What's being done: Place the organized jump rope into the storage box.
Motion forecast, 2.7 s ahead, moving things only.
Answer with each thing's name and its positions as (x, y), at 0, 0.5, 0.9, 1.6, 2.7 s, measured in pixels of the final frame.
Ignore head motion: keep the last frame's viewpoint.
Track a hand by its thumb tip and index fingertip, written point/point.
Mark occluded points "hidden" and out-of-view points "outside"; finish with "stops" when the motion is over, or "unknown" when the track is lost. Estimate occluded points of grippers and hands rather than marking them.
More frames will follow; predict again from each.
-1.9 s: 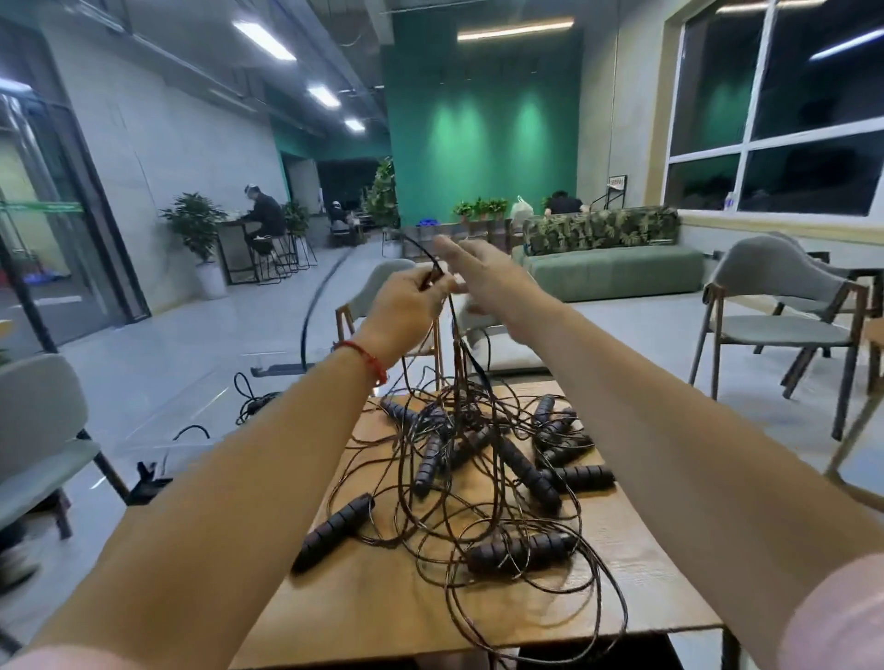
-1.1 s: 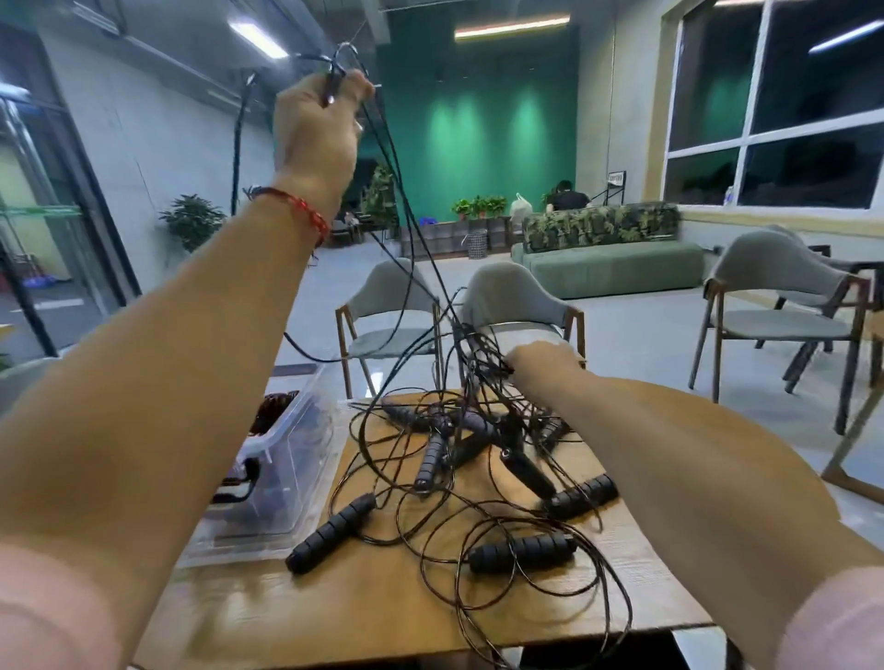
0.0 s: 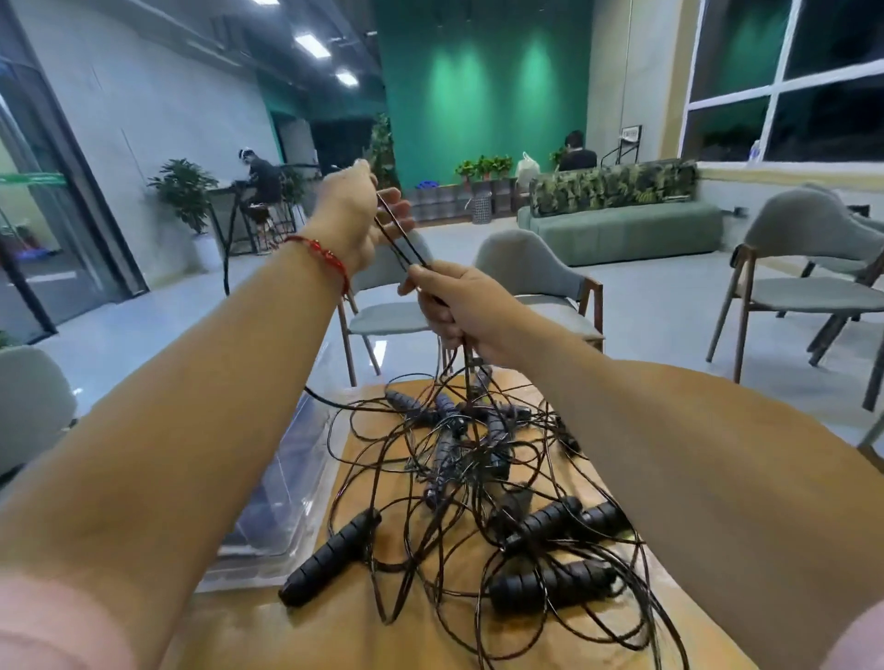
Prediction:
black jump rope with foam handles: (445, 345) (474, 348) (473, 378) (460, 400) (436, 391)
left hand: (358, 169)/(380, 185) (452, 220)/(456, 244) (461, 345)/(462, 348) (453, 335)/(462, 354) (440, 332)/(443, 333)
right hand: (414, 271)/(404, 294) (460, 276)/(445, 283) (479, 301)/(463, 306) (476, 318)/(485, 320) (446, 331)/(440, 333)

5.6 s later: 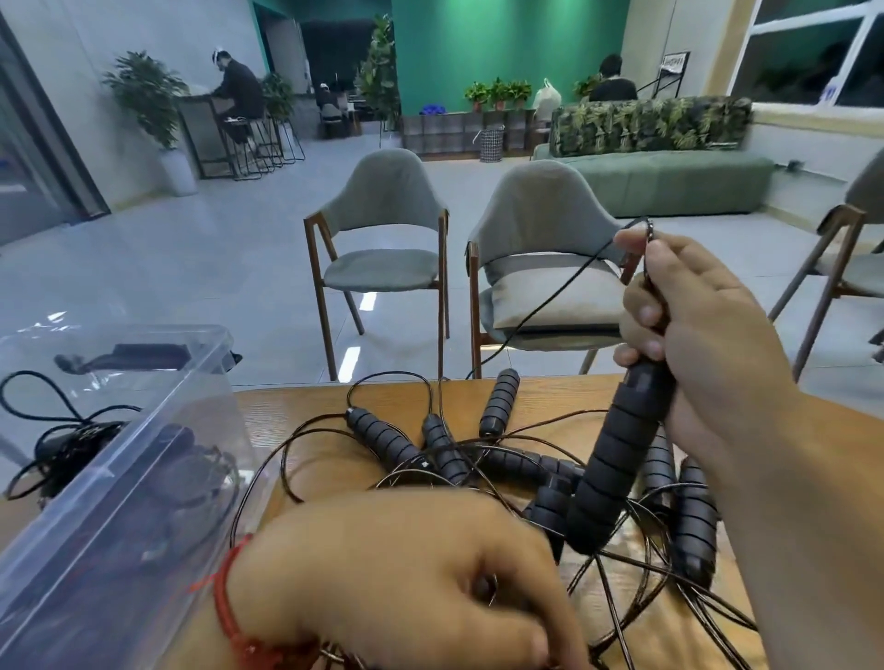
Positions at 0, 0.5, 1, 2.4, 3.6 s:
black jump rope with foam handles: (619, 449) (609, 509) (653, 533) (596, 538) (596, 553)
right hand: (649, 251)/(615, 241) (535, 351)/(515, 333) (525, 418)/(522, 433) (468, 419)/(475, 439) (460, 425)/(476, 466)

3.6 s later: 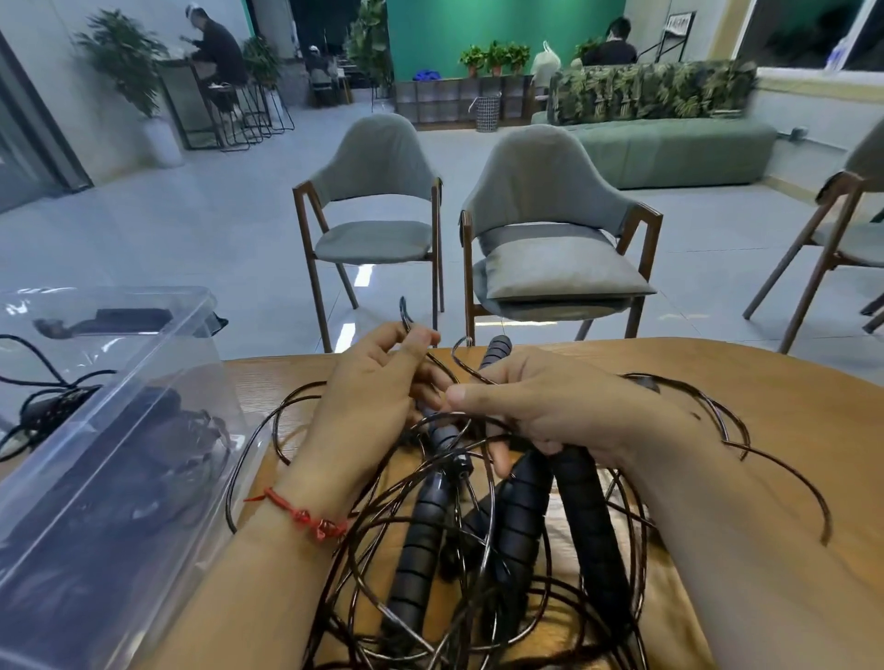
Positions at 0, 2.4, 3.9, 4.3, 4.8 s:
black jump rope with foam handles: (580, 504) (524, 382) (500, 484) (517, 483) (552, 449)
left hand: (423, 328)/(440, 340) (451, 296)/(470, 340) (427, 418)/(459, 388) (482, 471)/(505, 456) (493, 490)/(529, 451)
right hand: (447, 383)/(464, 425) (467, 175)/(463, 206) (464, 351)/(465, 381) (473, 337)/(464, 365) (518, 294)/(505, 316)

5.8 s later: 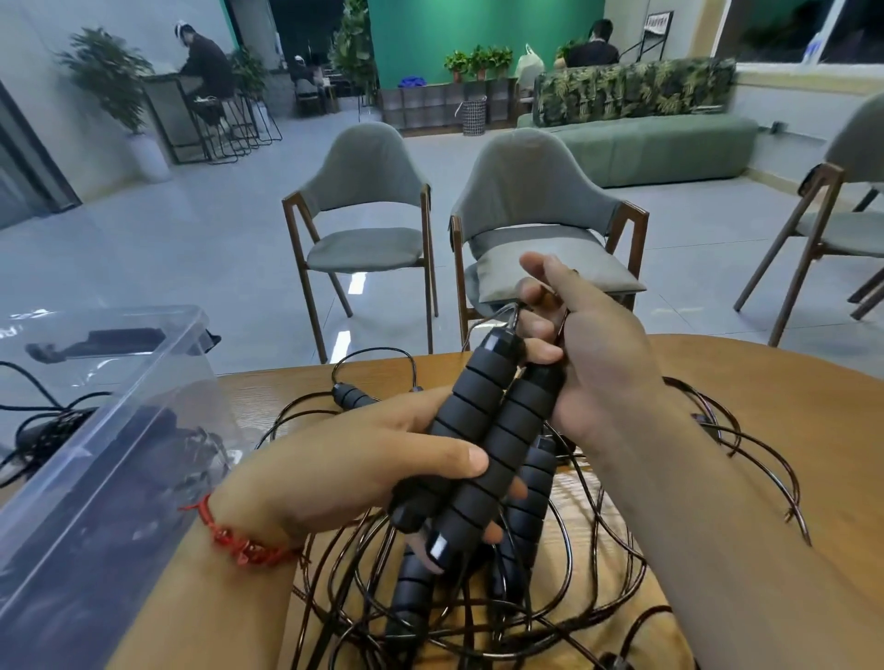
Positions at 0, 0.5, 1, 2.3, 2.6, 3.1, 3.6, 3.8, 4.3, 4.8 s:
black jump rope with foam handles: (481, 442) (482, 442) (488, 443) (429, 398) (363, 296) (370, 316) (354, 331) (345, 331) (373, 323) (445, 443)
left hand: (476, 460)/(505, 429) (495, 444)/(521, 421) (501, 449)/(523, 433) (453, 425)/(452, 409) (399, 306)/(405, 295) (401, 309)/(395, 286) (383, 314)/(365, 293) (376, 316)/(365, 294) (405, 334)/(376, 278) (461, 456)/(472, 401)
right hand: (542, 261)/(519, 262) (563, 257)/(537, 258) (576, 251)/(544, 254) (513, 326)/(464, 298) (482, 304)/(462, 349) (429, 364)/(433, 382) (421, 390)/(427, 399) (422, 376)/(434, 394) (421, 387)/(438, 398) (454, 448)/(426, 390)

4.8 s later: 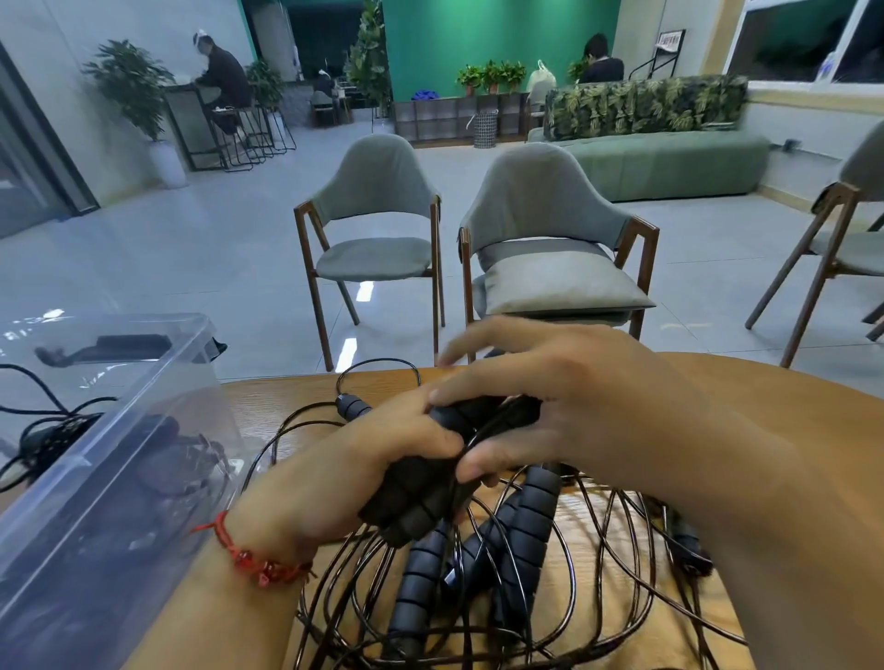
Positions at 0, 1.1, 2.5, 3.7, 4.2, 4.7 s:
black jump rope with foam handles: (449, 463) (507, 521) (445, 333) (465, 415) (526, 454) (470, 362)
left hand: (465, 477)/(477, 418) (486, 551)/(501, 530) (464, 360)/(442, 331) (512, 434)/(472, 410) (523, 479)/(527, 391) (458, 371)/(462, 349)
right hand: (458, 471)/(431, 409) (482, 498)/(490, 479) (455, 376)/(455, 419) (474, 374)/(487, 383) (543, 393)/(545, 400) (499, 377)/(504, 392)

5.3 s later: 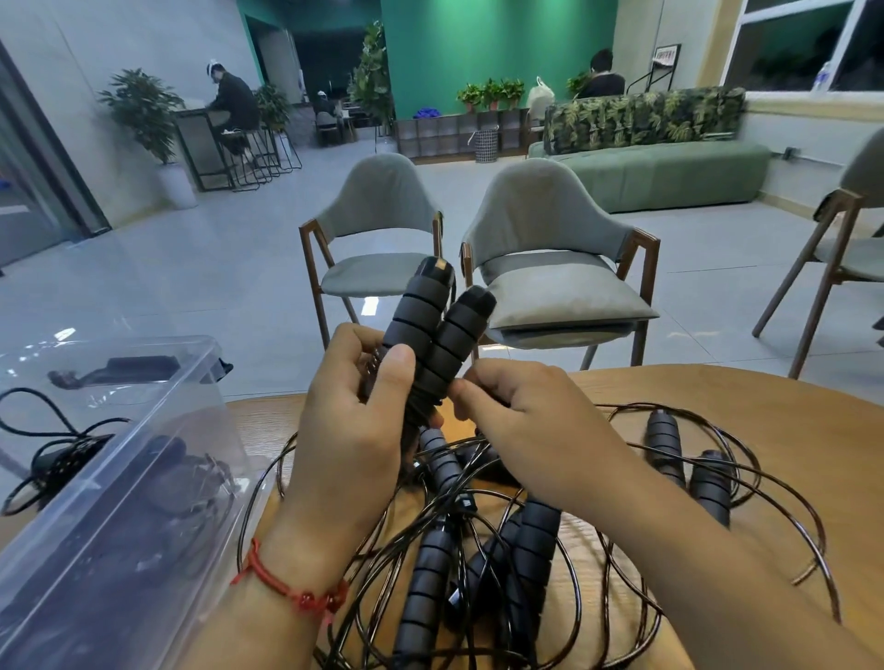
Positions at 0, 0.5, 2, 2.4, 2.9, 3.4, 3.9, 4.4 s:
black jump rope with foam handles: (421, 356) (413, 356) (480, 382) (403, 345) (424, 368) (460, 418) (476, 433) (478, 393)
left hand: (405, 345)/(409, 356) (431, 383)/(415, 332) (487, 392)/(484, 377) (395, 334)/(405, 344) (449, 398)/(434, 347) (491, 433)/(476, 403) (497, 476)/(480, 367) (471, 432)/(478, 363)
right hand: (457, 380)/(461, 418) (444, 399)/(477, 434) (506, 377)/(521, 407) (463, 383)/(474, 413) (458, 384)/(475, 408) (515, 338)/(458, 338) (519, 334)/(477, 351) (532, 400)/(526, 415)

